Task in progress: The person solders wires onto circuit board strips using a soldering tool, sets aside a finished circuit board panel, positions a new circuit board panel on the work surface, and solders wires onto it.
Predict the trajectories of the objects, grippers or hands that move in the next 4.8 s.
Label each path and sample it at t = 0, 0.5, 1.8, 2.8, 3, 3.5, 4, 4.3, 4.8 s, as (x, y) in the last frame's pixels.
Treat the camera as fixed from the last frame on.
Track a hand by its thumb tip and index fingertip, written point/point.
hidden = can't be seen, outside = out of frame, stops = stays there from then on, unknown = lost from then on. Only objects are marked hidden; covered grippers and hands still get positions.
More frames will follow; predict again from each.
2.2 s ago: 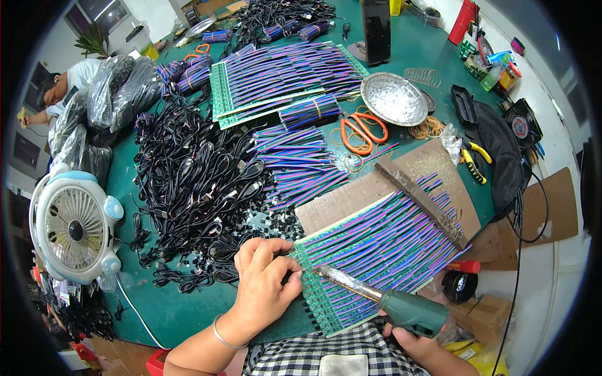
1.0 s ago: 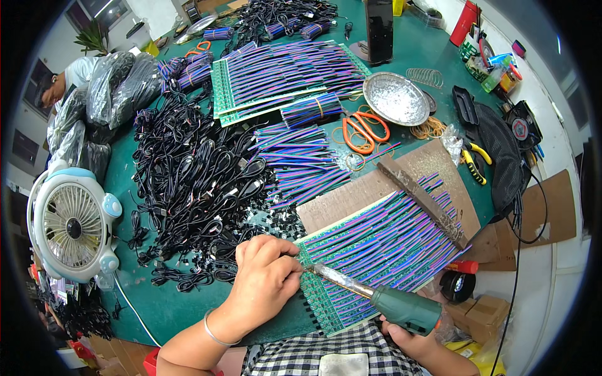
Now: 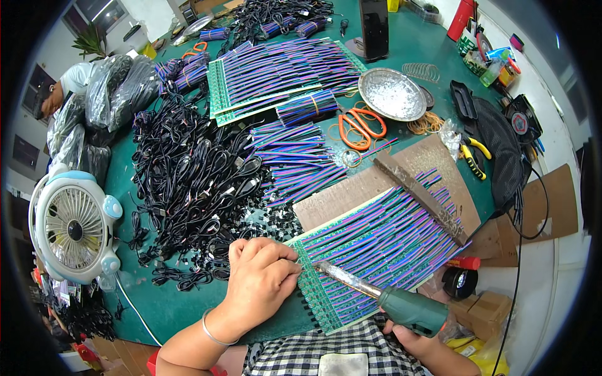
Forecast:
green soldering gun: (400, 305) (393, 307) (419, 291) (406, 303) (404, 304) (396, 309) (405, 307) (404, 309) (397, 315)
coiled black USB cable: (225, 266) (224, 268) (248, 263) hidden hidden hidden hidden hidden hidden
coiled black USB cable: hidden hidden (168, 131) (233, 267) stops
left hand: (292, 275)/(294, 272) (293, 277)/(295, 273) (165, 133)/(160, 130) (299, 279)/(298, 274) stops
right hand: (391, 329)/(394, 301) (382, 332)/(384, 310) (406, 318)/(403, 296) (398, 329)/(402, 295) (396, 331)/(397, 302) (388, 333)/(390, 310) (394, 332)/(395, 306) (394, 334)/(396, 306) (388, 338)/(390, 317)

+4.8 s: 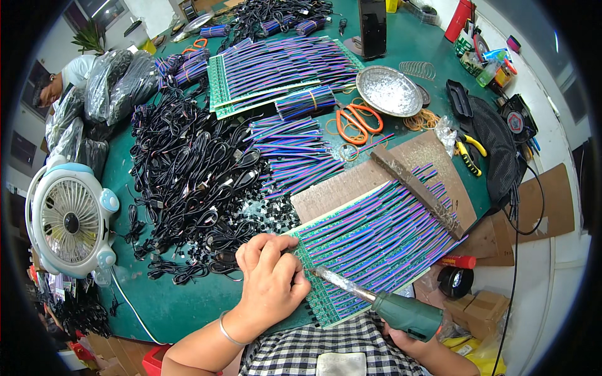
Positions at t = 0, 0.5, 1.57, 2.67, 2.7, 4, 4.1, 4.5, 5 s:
green soldering gun: (394, 309) (410, 296) (407, 300) (408, 302) (410, 300) (428, 281) (418, 288) (414, 295) (430, 269)
coiled black USB cable: (229, 260) (227, 260) (232, 271) (231, 272) (231, 273) (229, 263) (228, 262) hidden hidden
coiled black USB cable: hidden hidden hidden hidden hidden (266, 280) (258, 278) (229, 270) (227, 273)
left hand: (294, 274)/(294, 270) (293, 276)/(302, 267) (296, 279)/(298, 276) (295, 276)/(294, 276) (294, 275)/(294, 277) (247, 282)/(256, 273) (278, 293)/(286, 284) (290, 280)/(298, 272) (293, 280)/(291, 273)
right hand: (386, 332)/(387, 311) (399, 321)/(398, 301) (397, 325)/(395, 307) (391, 330)/(390, 306) (392, 330)/(390, 305) (410, 311)/(420, 278) (404, 318)/(411, 284) (403, 324)/(404, 291) (424, 302)/(412, 258)

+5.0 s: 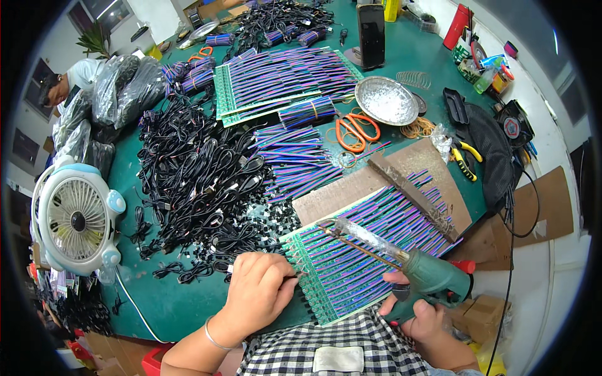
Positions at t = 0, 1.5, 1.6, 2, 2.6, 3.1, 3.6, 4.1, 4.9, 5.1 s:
green soldering gun: (425, 270) (399, 300) (407, 295) (487, 170) (450, 230) (342, 242) (339, 251) (422, 298) (399, 304) (397, 304)
left hand: (294, 279)/(293, 271) (298, 272)/(293, 271) (299, 271)/(294, 271) (296, 270)/(292, 271) (300, 280)/(299, 274) (305, 288)/(302, 284) (304, 286)/(302, 284) (293, 287)/(301, 279) (296, 278)/(301, 273) (296, 279)/(302, 272)
right hand: (419, 301)/(408, 260) (386, 325)/(386, 303) (393, 320)/(394, 297) (474, 210)/(476, 177) (438, 265)/(426, 245) (336, 291)/(330, 255) (336, 294)/(329, 268) (403, 326)/(398, 295) (387, 326)/(389, 306) (385, 327)/(386, 310)

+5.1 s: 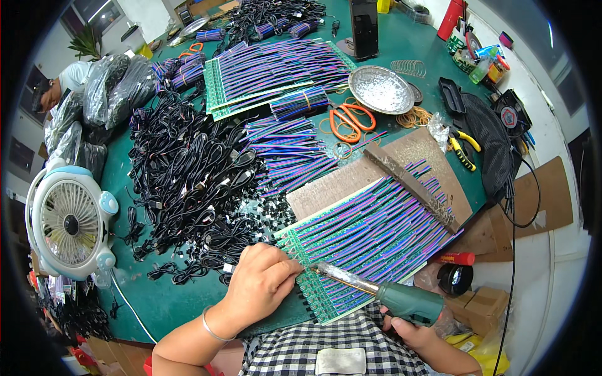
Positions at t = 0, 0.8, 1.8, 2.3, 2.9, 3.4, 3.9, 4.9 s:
green soldering gun: (398, 299) (409, 293) (395, 309) (392, 308) (419, 292) (422, 281) (421, 273) (424, 273)
coiled black USB cable: (228, 273) (227, 272) (226, 272) (227, 272) (232, 273) (248, 276) stops
coiled black USB cable: hidden hidden hidden hidden hidden (178, 163) (82, 180) (206, 260)
left hand: (292, 277)/(298, 270) (292, 277)/(299, 270) (292, 286)/(300, 277) (291, 288)/(302, 275) (296, 284)/(298, 277) (182, 167)/(175, 151) (78, 193)/(70, 181) (210, 277)/(213, 270)
right hand: (387, 323)/(387, 305) (398, 318)/(396, 294) (386, 327)/(386, 311) (385, 328)/(385, 313) (406, 312)/(402, 292) (409, 304)/(409, 277) (410, 302)/(409, 274) (412, 300)/(410, 273)

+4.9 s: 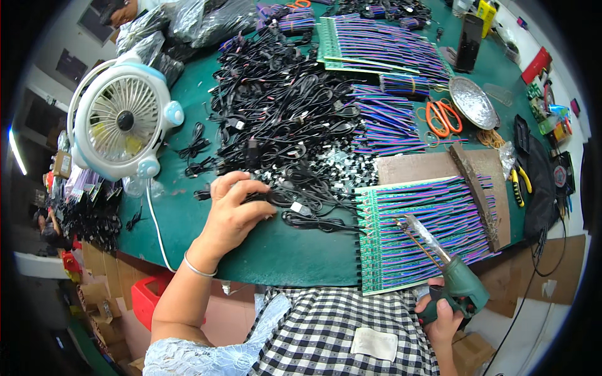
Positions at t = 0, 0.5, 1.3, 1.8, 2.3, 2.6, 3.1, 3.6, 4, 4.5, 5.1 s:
green soldering gun: (459, 278) (452, 303) (430, 308) (425, 306) (431, 305) (430, 304) (424, 304) (431, 302) (460, 290) (458, 242) (440, 221)
left hand: (261, 216)/(271, 209) (348, 249)/(363, 240) (350, 249)/(363, 242) (352, 247)/(360, 242) (352, 248)/(360, 241) (350, 247)/(360, 242) (353, 245)/(360, 241) (352, 245)/(359, 240) (351, 247)/(359, 241) (360, 242)/(361, 240) (360, 244)/(362, 240)
right hand: (442, 299)/(446, 275) (438, 323)/(443, 295) (411, 326)/(414, 308) (407, 324)/(412, 306) (410, 321)/(416, 306) (412, 321)/(417, 305) (409, 322)/(415, 304) (411, 320)/(419, 303) (443, 308)/(442, 282) (449, 273)/(441, 233) (426, 259)/(418, 219)

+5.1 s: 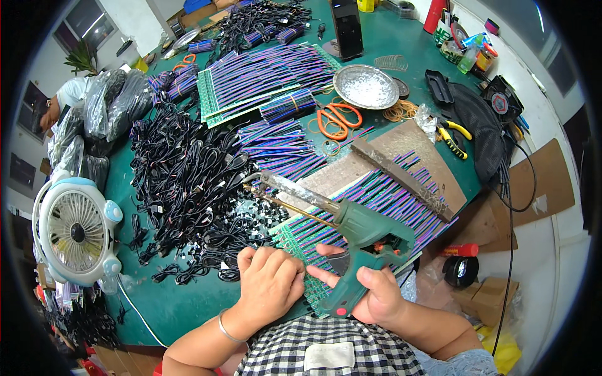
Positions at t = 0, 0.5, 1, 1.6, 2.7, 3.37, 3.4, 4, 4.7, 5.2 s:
green soldering gun: (361, 227) (418, 286) (397, 308) (415, 295) (431, 267) (393, 248) (389, 245) (338, 245) (341, 250) (338, 251)
coiled black USB cable: hidden (251, 268) (250, 264) (250, 262) (238, 275) stops
coiled black USB cable: hidden hidden hidden hidden (176, 226) (299, 313) (301, 312) (310, 307) (320, 301) (318, 300)
left hand: (301, 273)/(299, 270) (289, 287)/(298, 277) (289, 287)/(300, 278) (287, 286)/(298, 279) (170, 210)/(173, 203) (301, 290)/(312, 275) (305, 290)/(314, 275) (322, 292)/(321, 285) (312, 300)/(314, 296) (309, 299)/(312, 297)
right hand: (357, 270)/(341, 232) (412, 312)/(394, 283) (390, 328)/(384, 308) (390, 320)/(385, 304) (421, 290)/(415, 267) (378, 297)/(366, 280) (367, 299)/(359, 283) (326, 302)/(325, 281) (331, 296)/(331, 286) (331, 299)/(328, 286)

